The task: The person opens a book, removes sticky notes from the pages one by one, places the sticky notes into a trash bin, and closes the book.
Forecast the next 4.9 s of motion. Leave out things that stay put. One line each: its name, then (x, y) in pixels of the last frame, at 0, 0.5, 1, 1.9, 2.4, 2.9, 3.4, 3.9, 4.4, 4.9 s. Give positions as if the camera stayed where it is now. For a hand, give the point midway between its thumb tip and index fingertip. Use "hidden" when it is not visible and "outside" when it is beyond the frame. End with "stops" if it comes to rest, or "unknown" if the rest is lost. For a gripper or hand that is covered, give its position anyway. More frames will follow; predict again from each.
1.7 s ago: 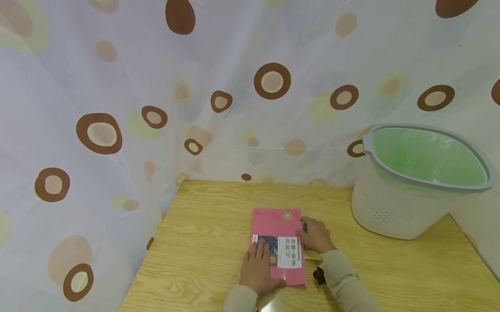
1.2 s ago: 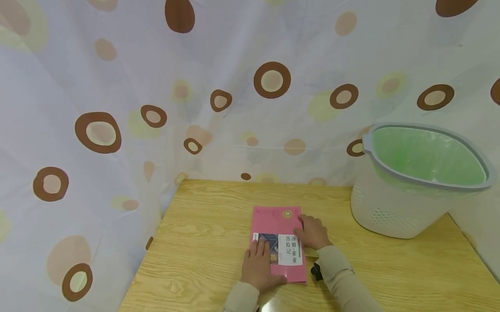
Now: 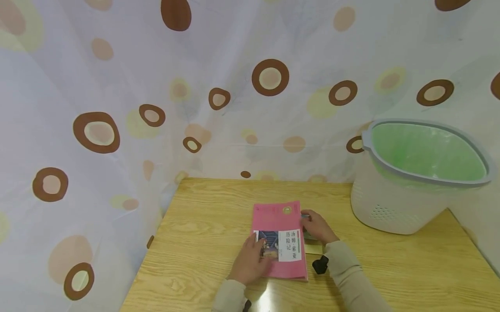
pink paperback book: (279, 241) (277, 240) (269, 237) (258, 237) stops
left hand: (272, 242) (274, 232) (278, 245) (257, 243) (260, 249) stops
right hand: (304, 213) (292, 212) (279, 217) (277, 237) (277, 241) (277, 242) (278, 244) (280, 243) (277, 236) (285, 225)

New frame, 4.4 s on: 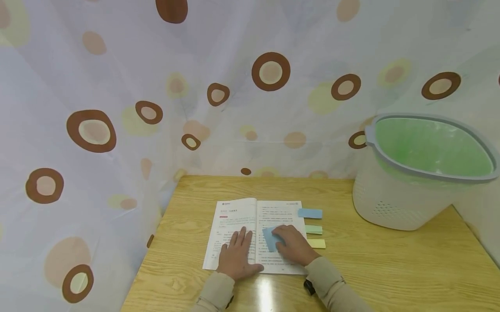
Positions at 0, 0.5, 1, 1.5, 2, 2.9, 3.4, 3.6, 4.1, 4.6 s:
right hand: (278, 234) (286, 223) (305, 210) (310, 208) (314, 206) (313, 208) (312, 210) (313, 210) (313, 212) (318, 209)

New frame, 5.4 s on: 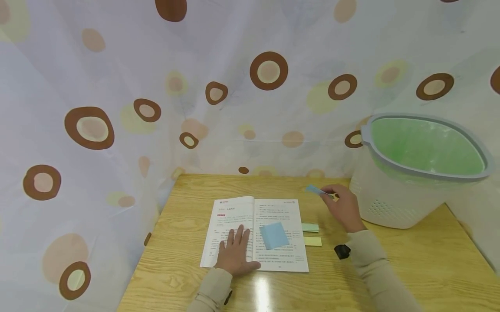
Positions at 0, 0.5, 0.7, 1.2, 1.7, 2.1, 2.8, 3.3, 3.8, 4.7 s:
narrow blue sticky note strip: (318, 192) (341, 171) (372, 156) (431, 149) (424, 153) (422, 152) (417, 157) hidden hidden hidden
right hand: (324, 190) (347, 172) (379, 156) (441, 146) (434, 149) (431, 147) (429, 143) (425, 146) (401, 165) (327, 199)

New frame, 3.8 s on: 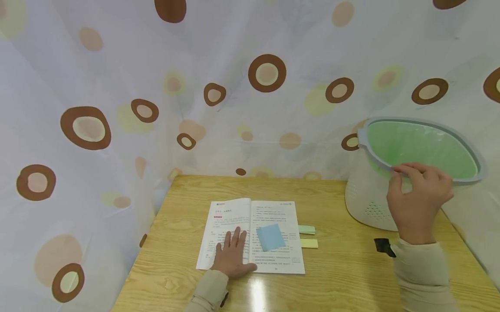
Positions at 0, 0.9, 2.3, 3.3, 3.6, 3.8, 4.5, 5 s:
square blue sticky note: (271, 237) (271, 237) (267, 236) (270, 232) (272, 231) (274, 229) (292, 201) (352, 174)
right hand: (397, 168) (324, 201) (268, 232) (277, 229) (280, 227) (281, 226) (295, 200) (352, 172)

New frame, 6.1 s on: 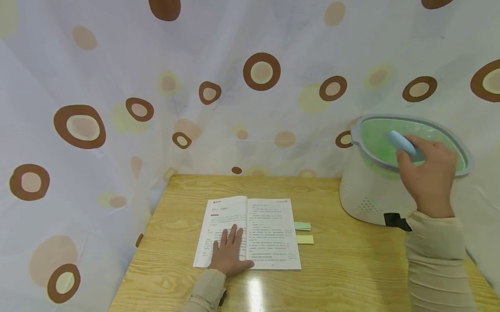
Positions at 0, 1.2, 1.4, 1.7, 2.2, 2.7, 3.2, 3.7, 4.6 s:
right hand: (405, 144) (405, 146) (406, 145) (406, 144) (400, 147) (407, 143) (404, 144) (386, 158) (317, 209)

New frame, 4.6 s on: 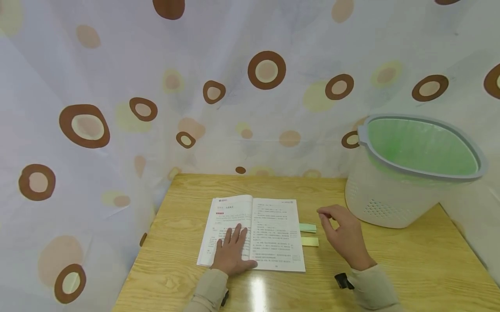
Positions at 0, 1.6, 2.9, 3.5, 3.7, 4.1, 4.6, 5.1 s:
right hand: (323, 211) (303, 225) (302, 224) (301, 220) (297, 217) (283, 217) (272, 221) (270, 225)

